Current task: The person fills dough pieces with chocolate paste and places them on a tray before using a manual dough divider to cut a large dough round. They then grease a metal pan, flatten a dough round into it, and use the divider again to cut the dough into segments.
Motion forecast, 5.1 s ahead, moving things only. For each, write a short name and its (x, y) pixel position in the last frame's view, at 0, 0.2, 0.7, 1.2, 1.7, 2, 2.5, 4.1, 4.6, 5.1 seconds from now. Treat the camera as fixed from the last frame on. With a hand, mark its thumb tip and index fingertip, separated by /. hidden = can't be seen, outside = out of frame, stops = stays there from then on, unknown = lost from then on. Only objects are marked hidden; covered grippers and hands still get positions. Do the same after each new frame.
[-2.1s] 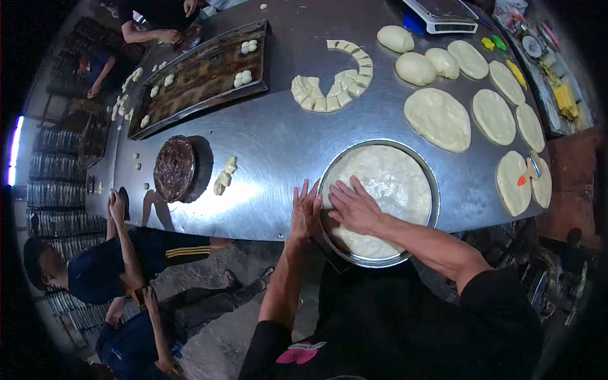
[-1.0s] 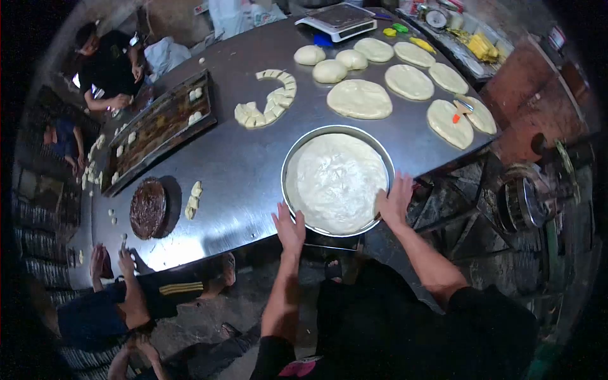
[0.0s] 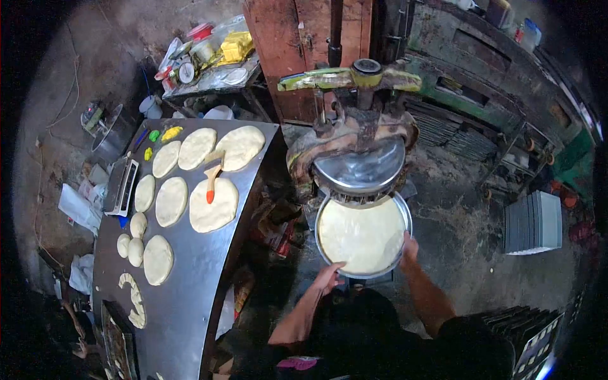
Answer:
round metal pan with handle: (363, 231) (358, 200) (355, 202) (355, 202) (355, 202) (355, 202) (355, 202) (355, 202) (379, 209) (427, 338)
large dough round (segmented batch): (361, 234) (358, 212) hidden hidden hidden hidden hidden hidden (381, 216) (429, 343)
long metal dough divider lever: (336, 24) (336, 24) outside (421, 111) (408, 178) (387, 181) (401, 214) (331, 8) outside hidden
left hand: (345, 269)/(344, 262) (359, 238)/(361, 238) (301, 87)/(298, 72) (488, 239)/(495, 219) (449, 292)/(452, 285) (433, 296)/(436, 292) (417, 192)/(419, 173) outside (316, 243)/(320, 235) (429, 291)/(424, 294)
right hand: (404, 230)/(397, 232) (402, 189)/(406, 181) outside (507, 300)/(519, 247) (445, 337)/(460, 312) (425, 319)/(438, 308) (428, 318)/(439, 307) (406, 231)/(405, 233) (407, 234)/(389, 238) outside/(424, 376)

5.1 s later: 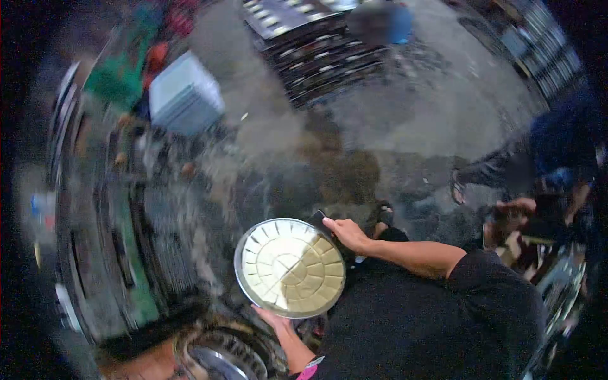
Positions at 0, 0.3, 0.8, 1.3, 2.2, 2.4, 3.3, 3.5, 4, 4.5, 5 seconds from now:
round metal pan with handle: (290, 268) (301, 235) (323, 268) (314, 323) hidden hidden hidden hidden hidden hidden hidden
large dough round (segmented batch): (291, 268) (293, 238) (314, 237) (332, 254) (462, 379) outside hidden hidden hidden hidden hidden
left hand: (251, 304)/(262, 289) (220, 265)/(235, 253) (210, 222)/(242, 206) (236, 197)/(274, 194) (450, 350)/(456, 341) (491, 379)/(490, 376) outside outside unknown
right hand: (325, 219)/(330, 232) (391, 192)/(383, 218) (437, 294)/(409, 303) (393, 378)/(369, 372) unknown

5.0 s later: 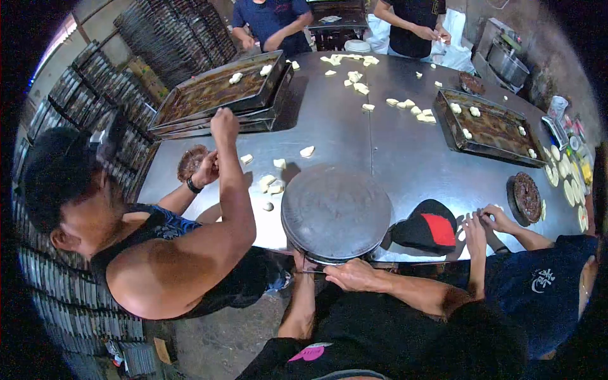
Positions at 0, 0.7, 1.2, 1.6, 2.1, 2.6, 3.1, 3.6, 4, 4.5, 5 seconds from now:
round metal pan with handle: (336, 213) (330, 207) (329, 201) (311, 179) (312, 162) (329, 144) (332, 156) (392, 148) (375, 324) outside hidden
left hand: (305, 243)/(308, 232) (295, 207)/(291, 198) (267, 185)/(264, 180) (329, 191)/(325, 185) (362, 170)/(370, 166) (379, 199)/(375, 196) (376, 175)/(372, 166) (314, 270)/(315, 266) (328, 319)/(333, 312) (372, 358)/(372, 350) outside
right hand: (329, 280)/(331, 273) (324, 274)/(329, 267) (322, 266)/(327, 255) (322, 210)/(333, 194) (334, 182)/(344, 168) (366, 149)/(372, 145) (359, 186)/(370, 177) (417, 183)/(421, 184) (394, 366)/(402, 356) outside unknown

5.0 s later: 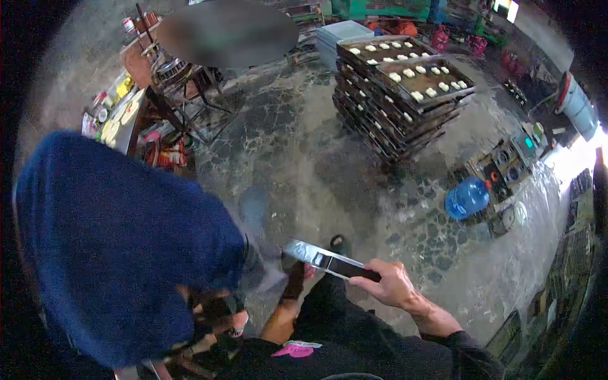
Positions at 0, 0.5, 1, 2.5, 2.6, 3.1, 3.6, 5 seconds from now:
round metal pan with handle: (321, 260) (296, 139) (199, 149) (128, 186) (126, 183) (122, 183) (121, 186) (122, 188)
pastry brush with orange-tipped handle: hidden hidden (129, 92) (96, 140) (101, 155) (99, 164) (110, 172) (122, 132)
left hand: (297, 251)/(308, 253) (246, 165)/(259, 156) (182, 164)/(174, 170) (116, 207)/(116, 212) (114, 205)/(113, 209) (109, 204)/(110, 208) (109, 208)/(109, 211) (99, 165)/(100, 168)
right hand: (351, 282)/(362, 269) (334, 97)/(337, 102) (217, 106)/(221, 107) (110, 142)/(109, 144) (116, 160)/(115, 163) (112, 164)/(112, 166) (114, 172)/(115, 175) (104, 156)/(105, 160)

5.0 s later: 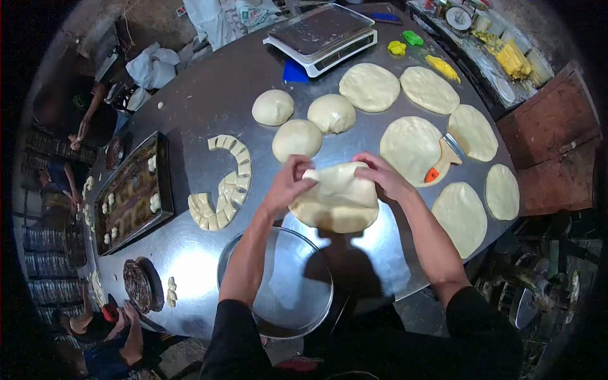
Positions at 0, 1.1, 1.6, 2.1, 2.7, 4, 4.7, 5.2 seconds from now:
round metal pan with handle: (277, 282) (277, 282) (293, 296) (310, 296) (323, 289) (309, 290) (301, 290) (303, 298)
large flat dough round: (334, 198) (272, 282) (294, 293) (311, 292) (323, 285) (309, 287) (301, 286) (304, 295)
left hand: (318, 179)/(316, 172) (254, 280)/(244, 260) (285, 296)/(279, 274) (305, 291)/(301, 267) (311, 283)/(310, 262) (258, 261)/(259, 247) (282, 292)/(269, 273) (304, 287)/(305, 262)
right hand: (353, 183)/(348, 172) (265, 270)/(280, 250) (291, 287)/(299, 267) (315, 286)/(323, 266) (332, 279)/(342, 258) (286, 277)/(288, 254) (281, 280)/(288, 254) (304, 289)/(322, 265)

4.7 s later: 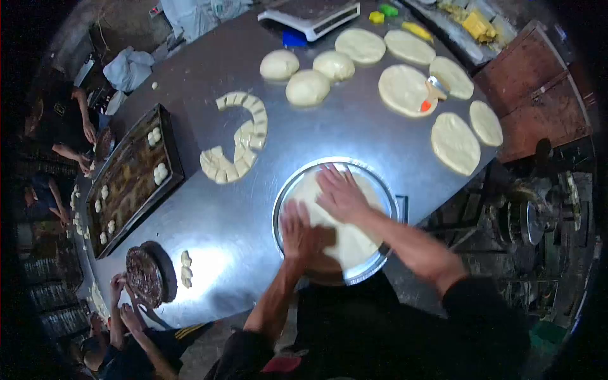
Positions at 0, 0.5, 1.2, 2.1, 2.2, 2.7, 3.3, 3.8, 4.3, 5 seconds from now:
round metal pan with handle: (335, 220) (340, 230) (349, 238) (367, 230) (364, 231) (363, 224) (364, 221) (350, 228) (351, 222) (350, 227)
large flat dough round: (334, 218) (339, 228) (349, 237) (367, 228) (364, 230) (363, 224) (365, 219) (350, 228) stops
left hand: (319, 224)/(303, 206) (340, 213)/(338, 186) (356, 216)/(357, 191) (311, 189)/(302, 170) (309, 188)/(302, 167) (312, 201)/(312, 187) (316, 193)/(315, 180) (295, 225)/(289, 210) (343, 202)/(338, 178) (305, 189)/(305, 177)
right hand: (320, 205)/(321, 179) (344, 210)/(355, 184) (358, 219)/(369, 195) (323, 217)/(327, 196) (325, 216)/(327, 196) (359, 199)/(363, 175) (320, 222)/(323, 194) (338, 214)/(341, 185) (340, 199)/(344, 175) (331, 203)/(333, 178)

